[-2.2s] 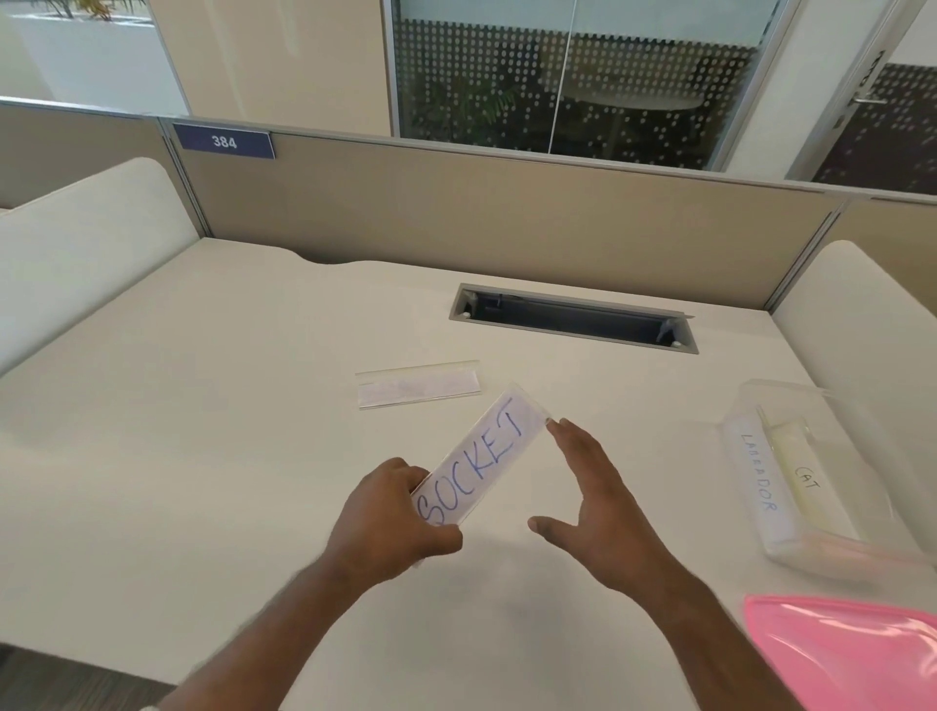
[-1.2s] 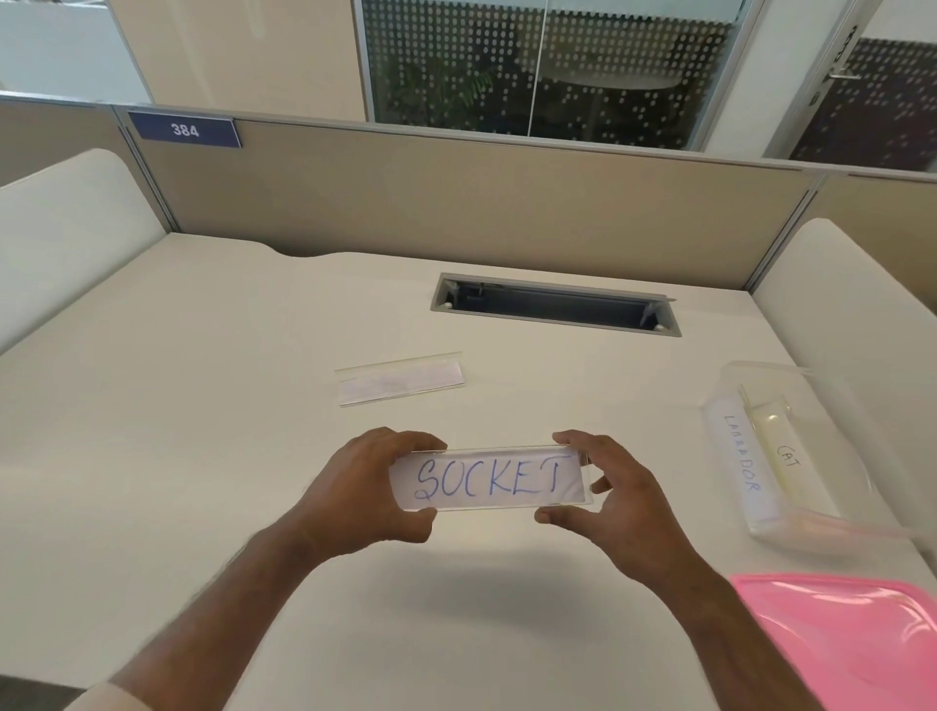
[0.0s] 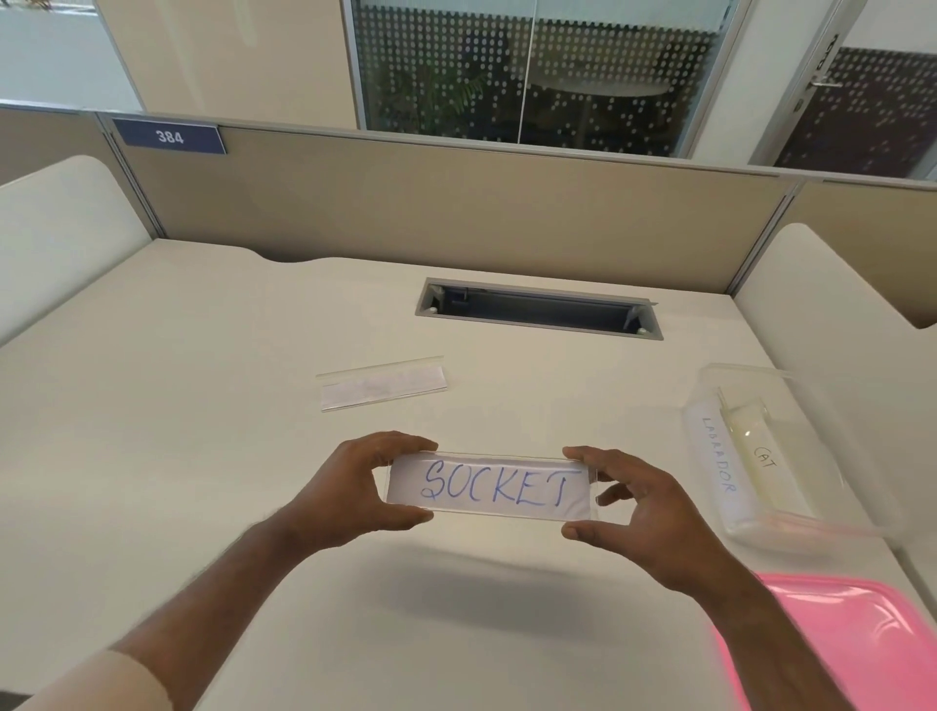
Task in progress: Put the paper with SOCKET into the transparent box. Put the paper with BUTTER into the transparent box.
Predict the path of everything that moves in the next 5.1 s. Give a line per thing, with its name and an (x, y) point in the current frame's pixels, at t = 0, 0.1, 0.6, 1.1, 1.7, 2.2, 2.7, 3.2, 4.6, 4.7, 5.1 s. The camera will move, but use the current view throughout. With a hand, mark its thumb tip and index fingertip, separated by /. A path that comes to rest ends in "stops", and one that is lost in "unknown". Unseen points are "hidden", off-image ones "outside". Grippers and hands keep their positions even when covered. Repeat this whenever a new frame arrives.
SOCKET paper in clear holder: (492, 487) (499, 482) (690, 407) (822, 428) (781, 455) (770, 435) (777, 460) stops
BUTTER paper in clear holder: (382, 384) (382, 384) (382, 384) (382, 384) (382, 384) (382, 384) (382, 384) (382, 380) (430, 466) (428, 470) (451, 480)
left hand: (428, 518)/(434, 450) (435, 514)/(440, 439) (472, 467)/(440, 425) (483, 481)/(453, 434) (481, 480)/(453, 433) (482, 479)/(453, 432) (378, 441)/(351, 412) (311, 380)/(312, 391) (346, 444)/(354, 473) (345, 442)/(345, 481) (378, 503)/(378, 451)
right hand: (562, 530)/(565, 451) (568, 527)/(573, 452) (714, 466)/(760, 416) (832, 466)/(895, 427) (795, 511)/(836, 478) (765, 438)/(786, 429) (538, 419)/(541, 410) (446, 358)/(447, 373) (511, 427)/(511, 443) (512, 431)/(515, 439) (537, 453)/(528, 462)

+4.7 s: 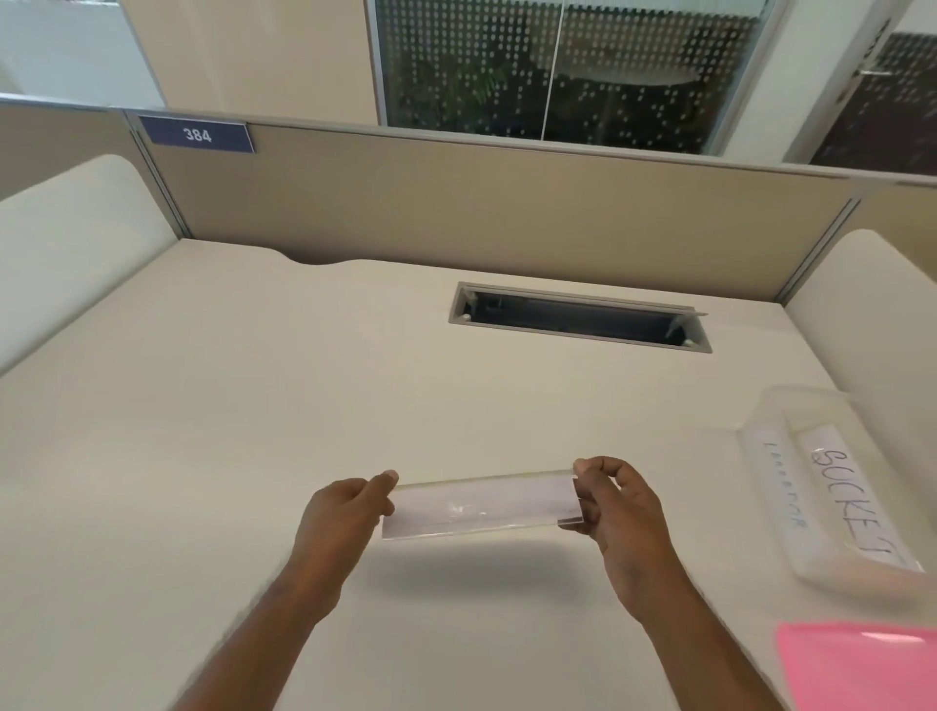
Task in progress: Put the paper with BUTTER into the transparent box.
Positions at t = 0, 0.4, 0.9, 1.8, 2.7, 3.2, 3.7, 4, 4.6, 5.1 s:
BUTTER paper in clear holder: (480, 504) (509, 519) (518, 529) (518, 538) (484, 556) (527, 474) (523, 468) (538, 480) (566, 495) (595, 498)
left hand: (392, 472)/(394, 515) (435, 548)/(430, 485) (428, 496)/(435, 506) (434, 484)/(445, 529) (550, 530)/(550, 467) (516, 485)/(500, 412) (479, 503)/(454, 432) (478, 526)/(445, 440) (492, 539)/(488, 458) (519, 536)/(519, 462)
right hand: (573, 466)/(576, 474) (603, 492)/(592, 501) (618, 499)/(592, 514) (610, 496)/(590, 529) (611, 488)/(572, 494) (574, 531)/(591, 473) (590, 534)/(617, 457) (613, 530)/(636, 447) (643, 538)/(662, 458) (672, 547)/(691, 470)

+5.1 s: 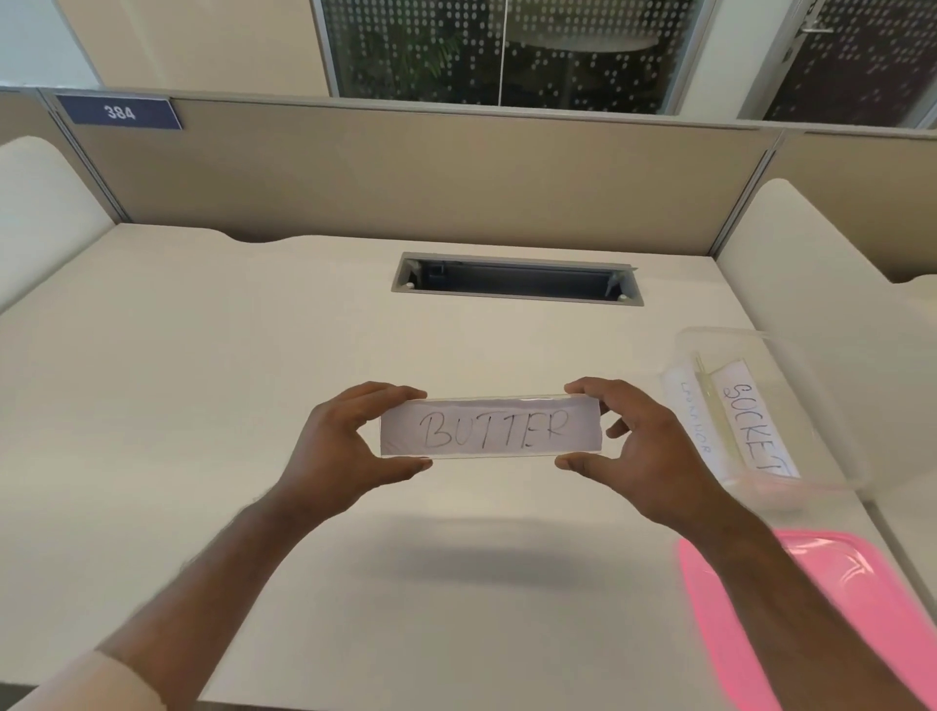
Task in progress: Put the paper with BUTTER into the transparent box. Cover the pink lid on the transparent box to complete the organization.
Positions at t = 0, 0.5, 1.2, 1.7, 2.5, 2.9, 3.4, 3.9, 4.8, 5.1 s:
BUTTER paper in clear holder: (490, 427) (541, 421) (698, 379) (809, 389) (757, 406) (767, 416) (767, 416) (767, 416) (767, 416) hidden
pink plastic lid: (805, 623) (805, 623) (805, 623) (805, 623) (805, 623) (805, 623) (805, 623) (760, 627) (724, 483) (792, 429)
left hand: (425, 467)/(422, 400) (471, 453)/(473, 391) (565, 422)/(521, 370) (570, 432)/(527, 390) (568, 433)/(526, 390) (568, 435)/(527, 394) (672, 544)/(645, 535) (640, 557)/(639, 567) (559, 445)/(571, 464) (688, 439)/(685, 441)
right hand: (559, 464)/(570, 392) (592, 449)/(590, 366) (707, 428)/(726, 394) (789, 416)/(838, 424) (749, 422)/(781, 418) (824, 428)/(844, 417) (811, 579)/(820, 565) (812, 599)/(815, 580) (829, 541)/(805, 524) (880, 456)/(877, 421)

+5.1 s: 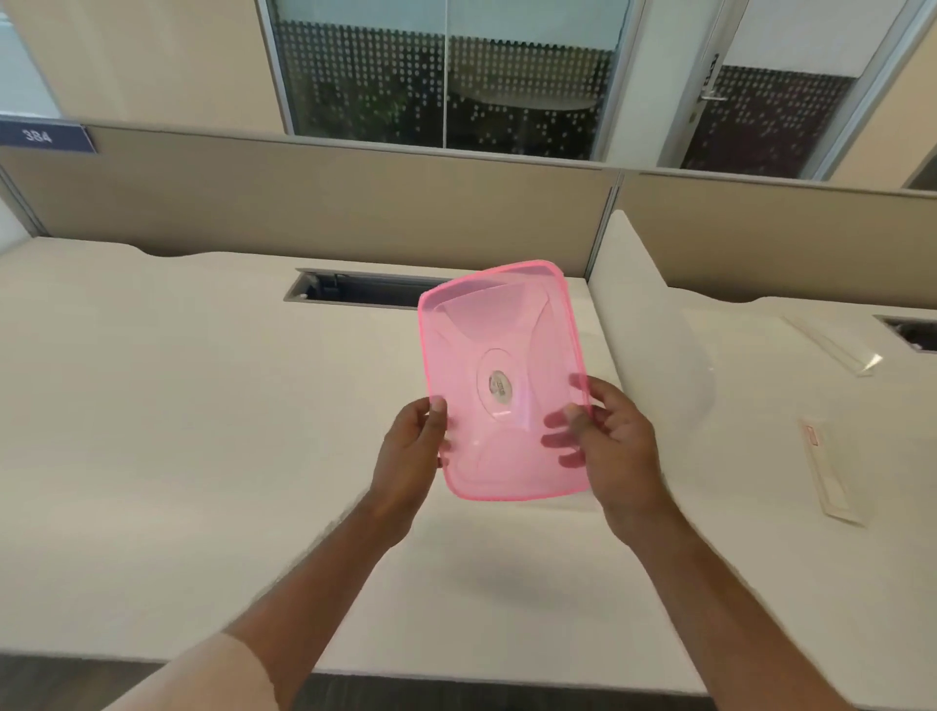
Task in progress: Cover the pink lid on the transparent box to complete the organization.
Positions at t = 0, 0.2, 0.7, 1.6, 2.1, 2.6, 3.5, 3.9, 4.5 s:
pink plastic lid: (502, 384) (547, 364) (558, 382) (561, 392) (563, 398) (561, 403) (554, 408) stops
left hand: (436, 398)/(448, 405) (482, 366)/(489, 362) (515, 371)/(514, 392) (515, 371)/(503, 371) (515, 371)/(503, 370) (531, 339)/(509, 345) (522, 310)/(513, 340) (518, 318)/(514, 330) (513, 328)/(519, 336)
right hand: (574, 407)/(568, 377) (603, 389)/(611, 364) (601, 387)/(616, 389) (594, 336)/(608, 354) (603, 346)/(597, 354) (597, 337)/(593, 348) stops

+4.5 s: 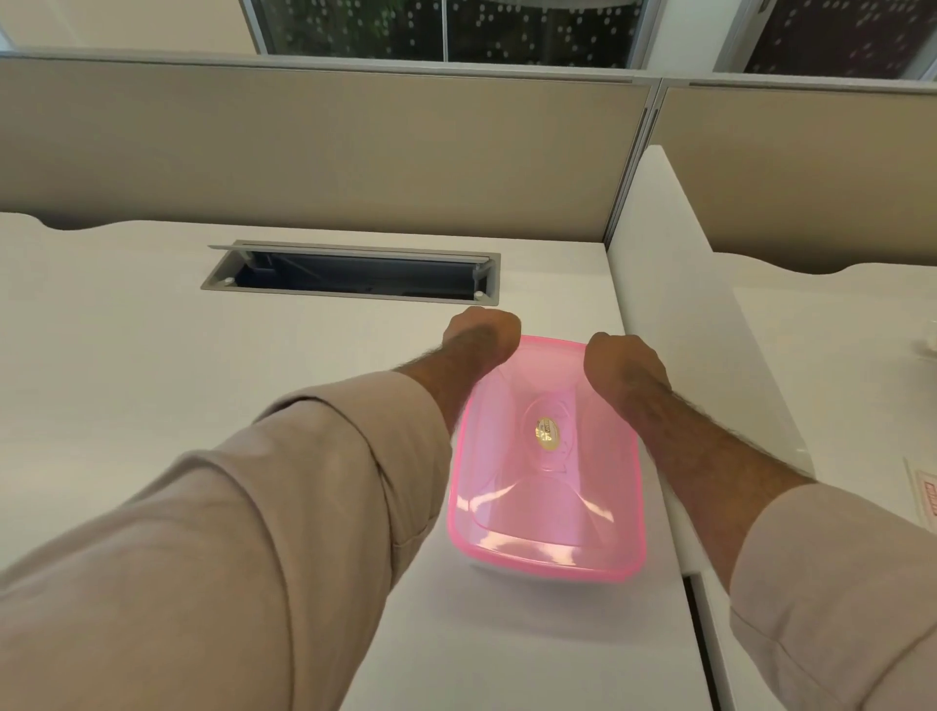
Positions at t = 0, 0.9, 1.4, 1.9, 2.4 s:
left hand: (488, 337)/(499, 345) (499, 334)/(496, 349) (507, 383)/(469, 368) (455, 412)/(458, 468) (461, 413)/(458, 462)
right hand: (607, 354)/(600, 363) (615, 361)/(605, 367) (610, 355)/(605, 362) (612, 346)/(610, 360) (632, 456)/(633, 460)

